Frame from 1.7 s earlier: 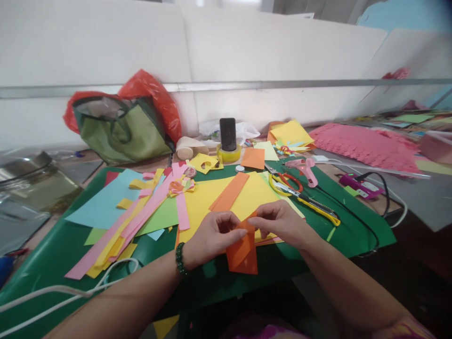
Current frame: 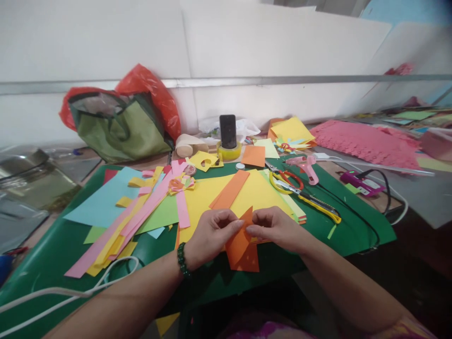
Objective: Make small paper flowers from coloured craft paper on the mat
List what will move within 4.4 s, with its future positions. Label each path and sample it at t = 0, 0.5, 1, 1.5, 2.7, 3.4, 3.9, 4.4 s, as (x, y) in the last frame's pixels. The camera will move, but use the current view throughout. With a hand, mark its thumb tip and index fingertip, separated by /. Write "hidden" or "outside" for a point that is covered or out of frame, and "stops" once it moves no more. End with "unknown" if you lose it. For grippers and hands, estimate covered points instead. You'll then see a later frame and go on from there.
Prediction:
orange paper strip: (242, 245) (243, 243) (238, 236) (238, 237) (245, 197) (235, 197) (245, 216) (251, 252)
left hand: (246, 221)/(237, 234) (246, 220)/(236, 233) (240, 212)/(231, 224) (242, 212)/(232, 225) (235, 222)/(221, 194) (229, 198)/(223, 198) (221, 216)/(242, 207) (232, 228)/(250, 219)
right hand: (242, 231)/(256, 234) (246, 233)/(256, 240) (252, 220)/(255, 230) (247, 215)/(253, 224) (266, 214)/(251, 221) (235, 230)/(229, 216) (255, 214)/(246, 221) (255, 224)/(250, 225)

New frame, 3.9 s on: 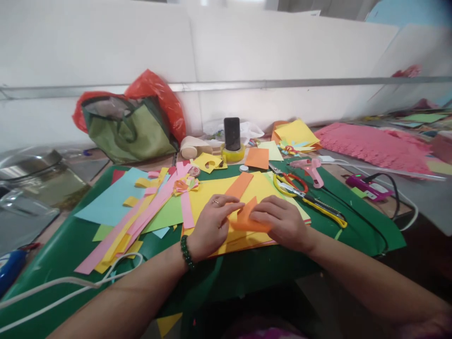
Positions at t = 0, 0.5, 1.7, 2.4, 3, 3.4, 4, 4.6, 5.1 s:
orange paper strip: (249, 218) (254, 255) (254, 193) (250, 194) (252, 194) stops
left hand: (225, 217)/(246, 209) (235, 229)/(253, 221) (229, 222)/(247, 210) (235, 224)/(251, 217) (236, 224)/(252, 218) (237, 225)/(251, 219) (241, 225)/(251, 218) (240, 223)/(250, 218) (239, 225)/(253, 217)
right hand: (259, 216)/(250, 223) (259, 226)/(253, 227) (253, 211)/(254, 211) (252, 210)/(260, 212) (251, 210)/(256, 200) (256, 211)/(254, 186) (265, 208)/(255, 206) (270, 218)/(266, 220) (252, 203)/(251, 186)

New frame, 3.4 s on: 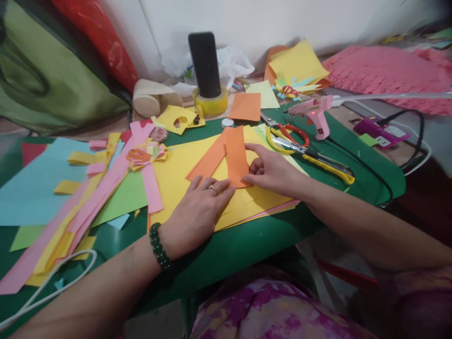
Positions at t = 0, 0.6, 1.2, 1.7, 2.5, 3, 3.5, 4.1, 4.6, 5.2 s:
orange paper strip: (237, 158) (238, 162) (237, 163) (237, 162) (234, 158) (230, 159) (232, 156) (232, 161) (231, 163) (241, 172)
yellow and black utility knife: (326, 165) (326, 165) (326, 165) (326, 165) (326, 165) (326, 165) (326, 165) (326, 165) (346, 171) (306, 186)
left hand: (219, 200)/(236, 190) (223, 199)/(236, 188) (222, 198)/(234, 189) (221, 200)/(239, 187) (220, 199)/(237, 188) (222, 200)/(236, 188) (225, 199)/(237, 189) (227, 199)/(236, 191) (221, 200)/(235, 191) (249, 202)/(254, 179)
right hand: (243, 178)/(239, 147) (253, 174)/(240, 173) (260, 186)/(255, 188) (237, 170)/(235, 147) (242, 177)/(231, 145) (241, 176)/(231, 149) (246, 173)/(235, 157) (264, 182)/(265, 187) (291, 175)/(286, 172) (331, 197)/(316, 184)

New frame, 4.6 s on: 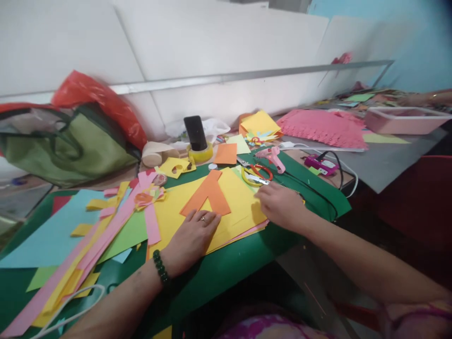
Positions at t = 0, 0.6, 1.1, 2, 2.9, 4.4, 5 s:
orange paper strip: (217, 197) (223, 203) (224, 203) (225, 203) (227, 208) hidden (226, 203)
yellow and black utility knife: (299, 196) (279, 211) (274, 216) (276, 221) (267, 204) (274, 221) (270, 229)
left hand: (209, 227)/(221, 219) (231, 226)/(234, 208) unknown
right hand: (262, 202)/(259, 200) (289, 217)/(279, 207) (284, 221)/(274, 212) (282, 223)/(272, 215) (273, 208)/(267, 201) (281, 225)/(270, 216) (278, 234)/(267, 224)

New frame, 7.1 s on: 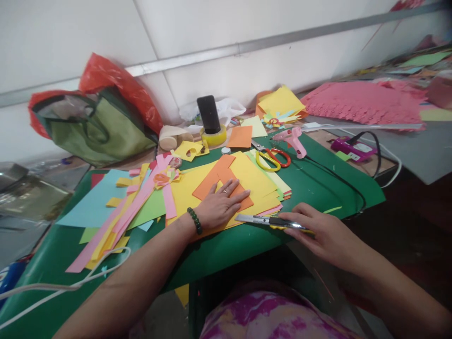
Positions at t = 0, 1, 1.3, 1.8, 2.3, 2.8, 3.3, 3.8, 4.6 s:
orange paper strip: hidden (227, 188) (216, 171) (224, 200) (229, 206) (217, 201) stops
yellow and black utility knife: (273, 222) (310, 186) stops
small orange paper triangle: hidden (236, 201) (232, 204) (249, 180) stops
right hand: (289, 226)/(277, 218) (257, 200)/(251, 195) (239, 205)/(238, 203) (255, 168)/(237, 160) (240, 207)/(242, 211) (241, 204)/(245, 207) (239, 202)/(245, 204) (239, 197)/(246, 201) (240, 198)/(246, 202)

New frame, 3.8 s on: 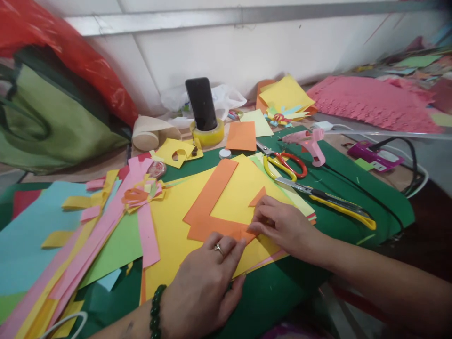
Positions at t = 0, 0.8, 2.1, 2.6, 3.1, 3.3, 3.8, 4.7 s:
orange paper strip: (220, 230) (220, 229) (219, 230) (222, 231) (222, 234) (219, 232) (225, 199) (245, 226)
left hand: (241, 274)/(253, 243) (241, 274)/(250, 241) (242, 272)/(249, 247) (241, 273)/(247, 241) (233, 290)/(243, 253) (235, 289)/(242, 257) (205, 245)/(171, 206) (220, 241)/(227, 205)
right hand: (249, 222)/(258, 228) (251, 224)/(259, 230) (252, 227)/(257, 228) (268, 226)/(258, 221) (268, 225)/(255, 227) (249, 230)/(246, 226) (241, 223)/(247, 225) (249, 239)/(245, 239)

